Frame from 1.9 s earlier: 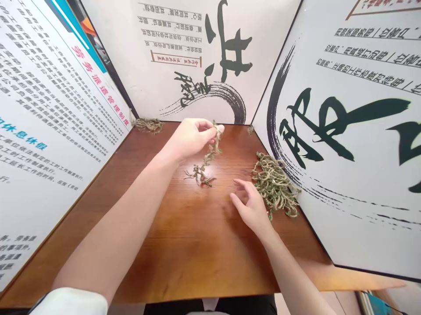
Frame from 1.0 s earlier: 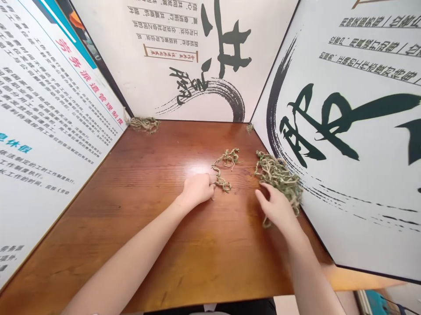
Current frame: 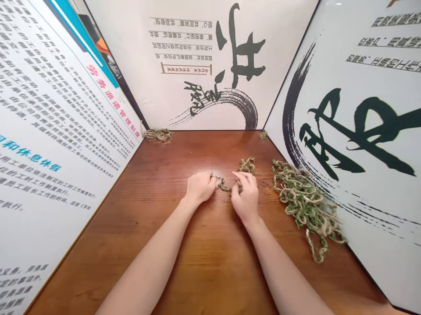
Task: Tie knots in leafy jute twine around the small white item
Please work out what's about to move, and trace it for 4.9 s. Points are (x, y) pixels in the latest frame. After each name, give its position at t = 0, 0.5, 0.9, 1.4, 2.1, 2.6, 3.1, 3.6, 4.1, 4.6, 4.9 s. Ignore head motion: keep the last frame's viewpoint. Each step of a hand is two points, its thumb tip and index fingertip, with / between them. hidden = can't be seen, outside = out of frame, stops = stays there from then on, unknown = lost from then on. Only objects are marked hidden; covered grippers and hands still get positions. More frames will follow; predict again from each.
left hand: (212, 177)/(211, 184) (214, 179)/(208, 185) (227, 176)/(225, 181) (231, 180)/(221, 178) (230, 177)/(227, 178) (228, 181)/(220, 182) (225, 186)/(217, 188) (223, 185)/(216, 187) (226, 188)/(218, 188) stops
right hand: (237, 184)/(231, 174) (225, 186)/(219, 178) (226, 181)/(222, 180) (226, 182)/(224, 185) (231, 180)/(228, 178) (221, 188)/(219, 177) (218, 191)/(221, 186) (216, 192)/(221, 190) (219, 190)/(225, 188) (223, 189)/(222, 187) (221, 189)/(221, 184)

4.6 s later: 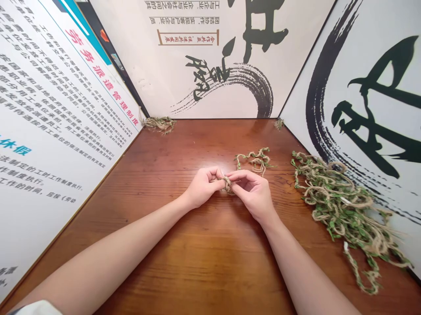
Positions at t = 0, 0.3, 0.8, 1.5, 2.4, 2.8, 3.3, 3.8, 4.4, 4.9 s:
left hand: (231, 183)/(220, 184) (233, 183)/(221, 184) (227, 182)/(227, 186) (222, 182)/(222, 185) (223, 178)/(222, 188) (222, 176)/(220, 187) (221, 177)/(220, 187) (221, 176)/(220, 187) (220, 174)/(218, 186) (219, 172)/(214, 184)
right hand: (230, 185)/(228, 181) (228, 185)/(227, 178) (228, 183)/(221, 178) (227, 182)/(228, 182) (233, 185)/(233, 186) (230, 178)/(235, 184) (238, 182)/(238, 165) (243, 172)/(243, 178) (244, 172)/(243, 157) (230, 179)/(230, 180)

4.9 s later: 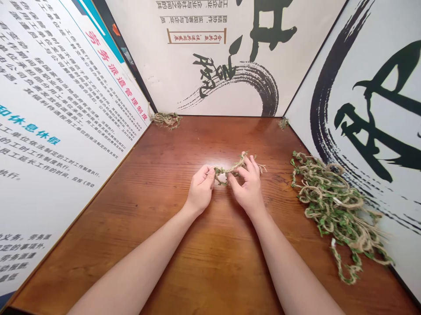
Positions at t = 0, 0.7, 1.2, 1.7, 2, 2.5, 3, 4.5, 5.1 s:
leafy jute twine strand: (236, 169) (236, 177) (225, 183) (229, 178) (240, 172) (241, 171) (232, 183) (246, 165) (247, 164)
left hand: (218, 167)/(214, 178) (215, 164)/(208, 175) (219, 166)/(213, 177) (222, 169)/(218, 180) (219, 167)/(213, 177) (194, 163)/(193, 172) (203, 159)/(202, 169) (225, 178)/(221, 186) (229, 183)/(224, 190)
right hand: (229, 174)/(229, 175) (275, 167)/(271, 170) (263, 168)/(275, 158) (247, 168)/(244, 166) (270, 171)/(272, 166) (282, 176)/(288, 170) (249, 169)/(250, 167) (233, 166)/(234, 168) (234, 166)/(236, 168)

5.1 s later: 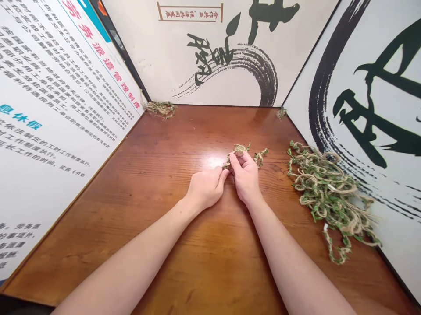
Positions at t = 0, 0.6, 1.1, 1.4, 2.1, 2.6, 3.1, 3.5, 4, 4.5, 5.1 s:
left hand: (224, 172)/(220, 179) (227, 174)/(220, 185) (229, 178)/(220, 189) (231, 179)/(220, 191) (233, 183)/(219, 194) (218, 169)/(213, 148) (207, 161)/(212, 158) (211, 163)/(213, 168) (200, 156)/(204, 157) (222, 171)/(212, 167) (213, 164)/(211, 164)
right hand: (229, 154)/(231, 157) (233, 153)/(235, 156) (236, 152)/(238, 156) (237, 152)/(238, 157) (238, 152)/(240, 157) (229, 155)/(232, 157) (223, 161)/(227, 173) (223, 170)/(217, 162) (215, 170)/(214, 170) (216, 171)/(212, 170) (219, 166)/(216, 163)

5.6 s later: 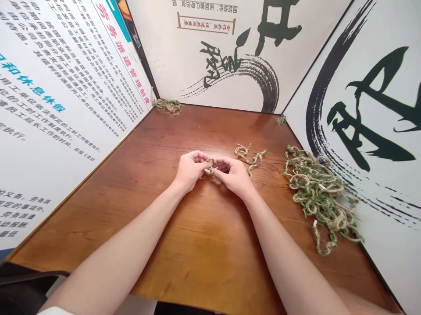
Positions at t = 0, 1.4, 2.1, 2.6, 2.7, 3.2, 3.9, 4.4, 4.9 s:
leafy jute twine strand: (239, 158) (237, 159) (238, 159) (237, 158) (237, 158) (237, 158) (235, 160) (231, 164) (226, 165)
left hand: (216, 162)/(208, 161) (220, 164)/(211, 165) (222, 162)/(213, 166) (221, 163)/(213, 166) (222, 163)/(215, 166) stops
right hand: (211, 170)/(208, 163) (216, 170)/(217, 158) (219, 172)/(216, 159) (221, 168)/(217, 161) (219, 167)/(218, 165) (221, 167)/(220, 160) (229, 163)/(226, 161) (222, 166)/(217, 161) (235, 165)/(230, 148)

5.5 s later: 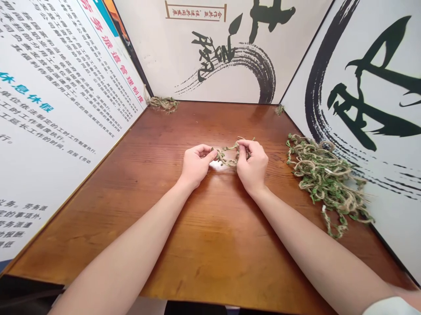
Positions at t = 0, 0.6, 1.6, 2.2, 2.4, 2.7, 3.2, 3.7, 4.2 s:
leafy jute twine strand: (229, 155) (220, 162) (223, 161) (233, 163) (231, 166) (225, 166) (233, 161) (227, 167) (239, 154)
left hand: (220, 152)/(216, 154) (220, 152)/(216, 156) (221, 152)/(219, 154) (217, 148)/(215, 150) (219, 150)/(217, 152) (219, 150)/(218, 152) (218, 149)/(216, 151) (209, 144)/(208, 146) (208, 143)/(206, 145)
right hand: (242, 146)/(236, 145) (227, 154)/(219, 152) (227, 153)/(221, 152) (263, 150)/(265, 140) (253, 150)/(260, 129) (227, 153)/(221, 151) (256, 146)/(251, 140) (230, 157)/(229, 149) (222, 161)/(216, 161)

